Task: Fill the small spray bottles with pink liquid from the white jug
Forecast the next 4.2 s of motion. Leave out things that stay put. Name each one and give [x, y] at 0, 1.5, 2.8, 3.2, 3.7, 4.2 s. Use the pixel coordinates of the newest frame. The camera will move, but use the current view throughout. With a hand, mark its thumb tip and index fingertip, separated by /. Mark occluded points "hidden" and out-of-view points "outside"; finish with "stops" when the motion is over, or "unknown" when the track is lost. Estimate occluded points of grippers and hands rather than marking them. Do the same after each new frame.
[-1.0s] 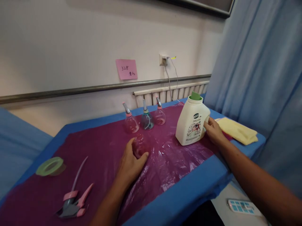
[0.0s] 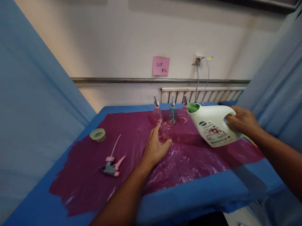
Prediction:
right hand: [225, 116]/[226, 117] [218, 111]/[220, 111] [219, 110]/[222, 110] [220, 109]/[222, 109] stops

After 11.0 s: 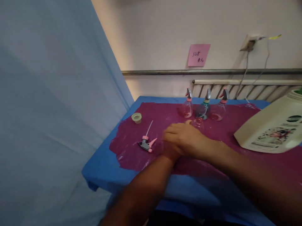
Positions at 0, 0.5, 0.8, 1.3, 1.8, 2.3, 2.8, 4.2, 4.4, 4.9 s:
grey and pink spray head with tube: [145, 145] [146, 144] [162, 104] [222, 76] [204, 108] [207, 110] [208, 110] [205, 114] [203, 113] [203, 112]
right hand: [175, 141]/[171, 144] [146, 140]/[145, 141] [166, 109]/[162, 104] [210, 83]/[215, 79] [200, 116]/[202, 114] [203, 119]/[200, 115] [205, 120]/[201, 116] [200, 121]/[200, 113] [206, 118]/[204, 106] [201, 120]/[200, 110]

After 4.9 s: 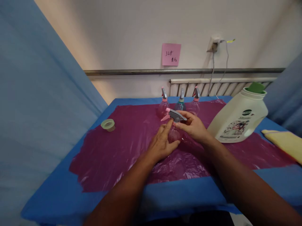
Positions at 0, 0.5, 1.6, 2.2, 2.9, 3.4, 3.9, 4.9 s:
clear pink spray bottle: [175, 135] [175, 134] [176, 134] [175, 134] [175, 134] [177, 128] [149, 116] [139, 113]
grey and pink spray head with tube: [176, 116] [176, 115] [176, 116] [175, 116] [176, 116] [183, 106] [150, 94] [136, 96]
left hand: [178, 142]/[172, 119] [178, 142]/[173, 119] [181, 143]/[172, 127] [180, 142]/[171, 126] [178, 142]/[172, 125] [177, 138]/[169, 124] [179, 143]/[177, 145] [174, 138]/[173, 140]
right hand: [174, 125]/[174, 113] [174, 124]/[175, 118] [170, 126]/[174, 123] [175, 126]/[174, 115] [175, 127]/[176, 119] [178, 117]/[179, 108] [146, 103]/[146, 95] [160, 97]/[165, 89]

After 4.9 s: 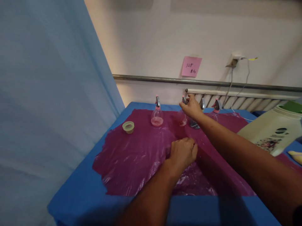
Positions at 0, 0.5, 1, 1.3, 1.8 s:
clear pink spray bottle: [183, 118] [187, 123] [195, 140] [192, 140] [193, 141]
grey and pink spray head with tube: [185, 100] [193, 104] [202, 121] [198, 123] [197, 125]
left hand: [195, 145]/[193, 148] [193, 138]/[184, 123] [202, 147]/[193, 131] [203, 148]/[194, 132] [203, 148]/[199, 133]
right hand: [181, 103]/[186, 96] [188, 111]/[190, 109] [198, 129]/[203, 123] [199, 132]/[202, 121] [202, 131]/[207, 117]

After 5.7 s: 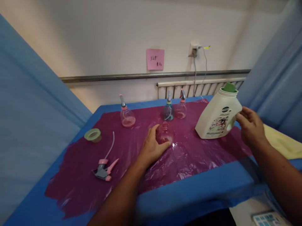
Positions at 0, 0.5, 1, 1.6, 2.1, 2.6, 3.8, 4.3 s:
white jug with green spout: [219, 114] [219, 114] [222, 113] [211, 119] [210, 117] [210, 116] hidden [211, 114]
right hand: [229, 112]/[240, 110] [227, 113]/[226, 112] [234, 107]/[233, 105] [221, 105]/[218, 101] [216, 103]/[216, 101] [215, 101]/[216, 99] unknown

